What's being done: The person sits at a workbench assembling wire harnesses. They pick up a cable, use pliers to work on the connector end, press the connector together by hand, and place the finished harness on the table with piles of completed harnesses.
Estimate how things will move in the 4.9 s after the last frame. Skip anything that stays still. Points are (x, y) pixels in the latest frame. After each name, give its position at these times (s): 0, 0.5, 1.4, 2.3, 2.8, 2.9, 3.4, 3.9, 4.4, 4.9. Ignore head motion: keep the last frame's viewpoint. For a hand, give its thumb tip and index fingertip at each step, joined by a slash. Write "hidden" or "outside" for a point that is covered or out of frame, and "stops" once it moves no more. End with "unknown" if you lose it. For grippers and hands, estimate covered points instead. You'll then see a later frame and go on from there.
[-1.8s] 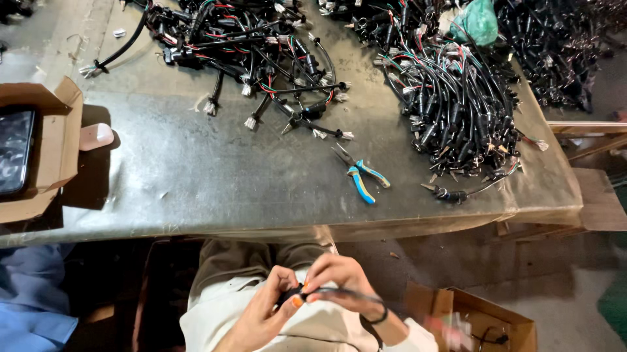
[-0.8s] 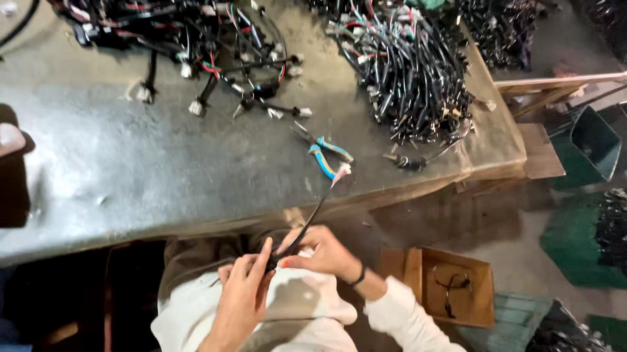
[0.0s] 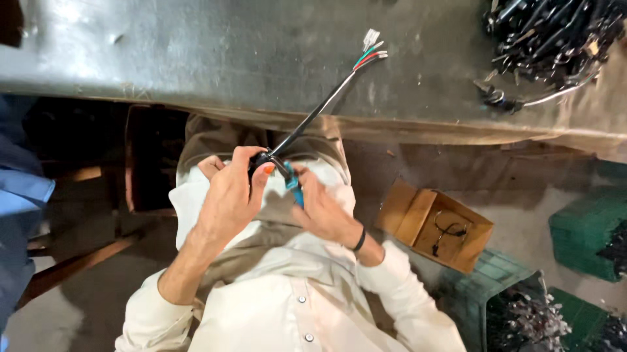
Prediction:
blue-handled needle-nose pliers: (290, 179) (299, 174) (297, 181) (298, 185) (310, 180) (313, 185) (299, 185) (362, 109) (434, 22) (434, 22)
black key-switch wire harness: (315, 111) (310, 119) (316, 111) (323, 119) (345, 150) (347, 152) (315, 116) (391, 68) (494, 3) (494, 3)
black key-switch wire harness: hidden hidden hidden hidden hidden hidden hidden hidden outside (250, 99)
left hand: (267, 166)/(262, 155) (270, 179)/(258, 161) (272, 177)/(261, 159) (279, 181)/(266, 161) (286, 210)/(275, 188) (289, 214)/(277, 192) (282, 184)/(268, 168) (446, 2)/outside outside (251, 61)/(256, 61)
right hand: (299, 204)/(298, 179) (293, 183)/(292, 164) (292, 188)/(295, 170) (293, 192)/(295, 179) (297, 180)/(301, 164) (297, 177)/(303, 170) (296, 195)/(294, 175) (379, 71)/(427, 26) (394, 74)/(412, 57) (399, 87)/(408, 78)

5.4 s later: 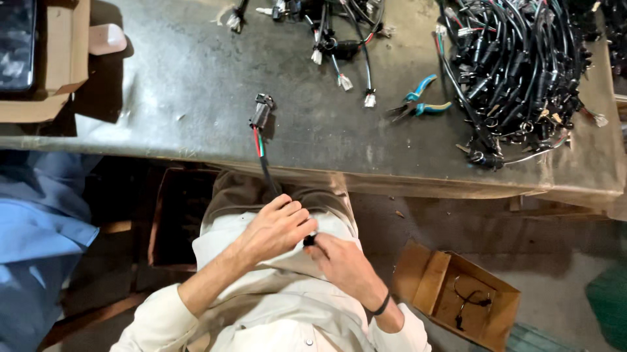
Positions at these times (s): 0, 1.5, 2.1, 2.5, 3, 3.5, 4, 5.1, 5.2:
blue-handled needle-nose pliers: (413, 104) (413, 104) (413, 104) (413, 104) (413, 104) (413, 104) (382, 196) (309, 223) (308, 221)
black key-switch wire harness: (270, 181) (375, 213) (367, 249) (348, 237) (355, 193) (364, 183) (322, 155) (310, 157) (311, 156)
left hand: (299, 228)/(300, 228) (299, 239)/(309, 237) (304, 232)/(301, 224) (307, 235)/(307, 221) (313, 224)/(324, 228) (305, 230)/(299, 194) (286, 212)/(277, 192) stops
right hand: (308, 252)/(312, 247) (330, 228)/(324, 215) (322, 240)/(316, 230) (317, 233)/(312, 224) (321, 223)/(314, 218) (368, 179)/(369, 160) (375, 202)/(383, 197) (306, 230)/(306, 213) (304, 229)/(305, 210)

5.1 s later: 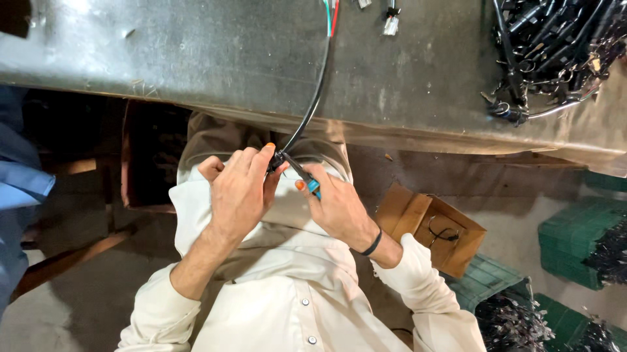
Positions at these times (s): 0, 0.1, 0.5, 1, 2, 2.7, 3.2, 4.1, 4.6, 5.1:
blue-handled needle-nose pliers: (308, 180) (308, 179) (312, 183) (315, 189) (319, 192) (432, 52) (424, 63) stops
black key-switch wire harness: (315, 103) (315, 101) (326, 107) (341, 139) (319, 112) hidden hidden hidden hidden hidden
black key-switch wire harness: hidden hidden hidden hidden hidden outside (384, 100) (270, 123) (378, 159) (391, 157)
left hand: (284, 167)/(272, 147) (282, 168)/(271, 147) (284, 176)/(276, 153) (289, 190)/(283, 168) (291, 185)/(278, 167) outside (366, 182)/(372, 164) (327, 178)/(326, 149) (305, 148)/(287, 120) (332, 184)/(315, 158)
right hand: (305, 189)/(305, 169) (303, 188)/(305, 167) (304, 188)/(307, 169) (305, 189)/(303, 171) (320, 204)/(316, 181) (412, 84)/(446, 44) (373, 139)/(368, 120) (330, 191)/(342, 191) (419, 191)/(445, 180) (336, 159)/(332, 151)

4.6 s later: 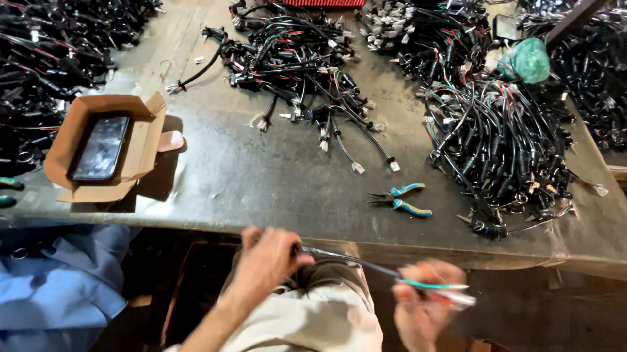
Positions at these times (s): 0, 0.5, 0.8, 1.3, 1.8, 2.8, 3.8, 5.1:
blue-handled needle-nose pliers: (398, 198) (398, 198) (398, 198) (398, 198) (398, 198) (398, 198) (395, 202) (322, 291)
black key-switch wire harness: (364, 264) (386, 269) (392, 272) (385, 320) (397, 327) (384, 265) (346, 231) (324, 245)
left hand: (313, 262)/(298, 241) (337, 294)/(322, 272) (329, 294)/(333, 294) (332, 305)/(327, 294) (318, 313)/(315, 298) (315, 281)/(310, 263) (305, 282)/(300, 259) (295, 285)/(287, 265)
right hand: (394, 284)/(415, 275) (342, 274)/(338, 269) (348, 284)/(348, 277) (344, 313)/(342, 300) (335, 310)/(333, 294) (327, 287)/(320, 280) (390, 216)/(401, 205) (319, 298)/(314, 276)

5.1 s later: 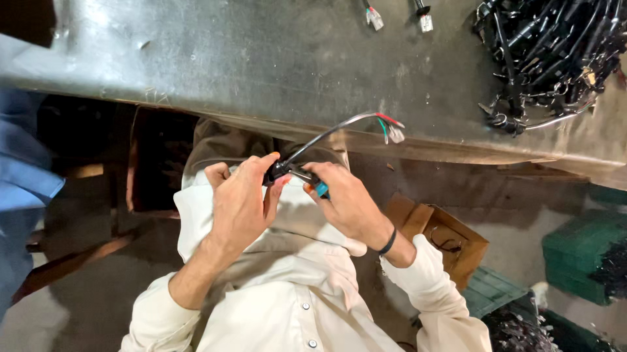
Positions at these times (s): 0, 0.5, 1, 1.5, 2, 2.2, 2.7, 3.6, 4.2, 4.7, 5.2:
blue-handled needle-nose pliers: (315, 184) (312, 185) (326, 187) (320, 185) (366, 166) (383, 159) (338, 177) (449, 34) stops
black key-switch wire harness: (326, 133) (325, 117) (354, 171) (332, 132) (536, 17) (464, 56) (363, 115) hidden hidden hidden hidden
black key-switch wire harness: outside outside outside outside outside outside outside outside (352, 74) (338, 77) (376, 157)
left hand: (286, 179)/(276, 157) (281, 173)/(274, 152) (300, 212)/(293, 189) (295, 179)/(283, 159) (485, 69)/(479, 33) (410, 104)/(405, 72) (319, 165)/(312, 142) outside (338, 54)/(328, 42) (302, 96)/(299, 88) (285, 187)/(298, 164)
right hand: (312, 191)/(308, 167) (306, 188)/(310, 169) (312, 179)/(319, 168) (315, 192)/(317, 172) (390, 111)/(398, 104) (374, 167)/(376, 153) (332, 184)/(340, 163) (403, 88)/(427, 60) (376, 110)/(376, 88) (361, 129)/(387, 99) (404, 140)/(408, 118)

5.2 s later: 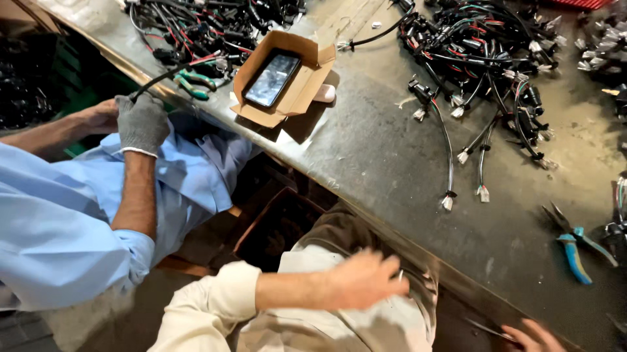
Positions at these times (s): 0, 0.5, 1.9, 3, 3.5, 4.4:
black key-switch wire harness: (470, 323) (416, 243) (461, 326) (448, 350) (423, 336) (457, 304)
left hand: (380, 294)/(398, 282) (421, 300)/(432, 296) (404, 321)/(416, 321) (401, 319)/(401, 301) (394, 319)/(396, 301) (424, 309)/(431, 284)
right hand: (508, 324)/(518, 304) (414, 314)/(429, 305) (438, 318)/(433, 306) (415, 323)/(421, 317) (406, 325)/(409, 315) (435, 303)/(432, 293)

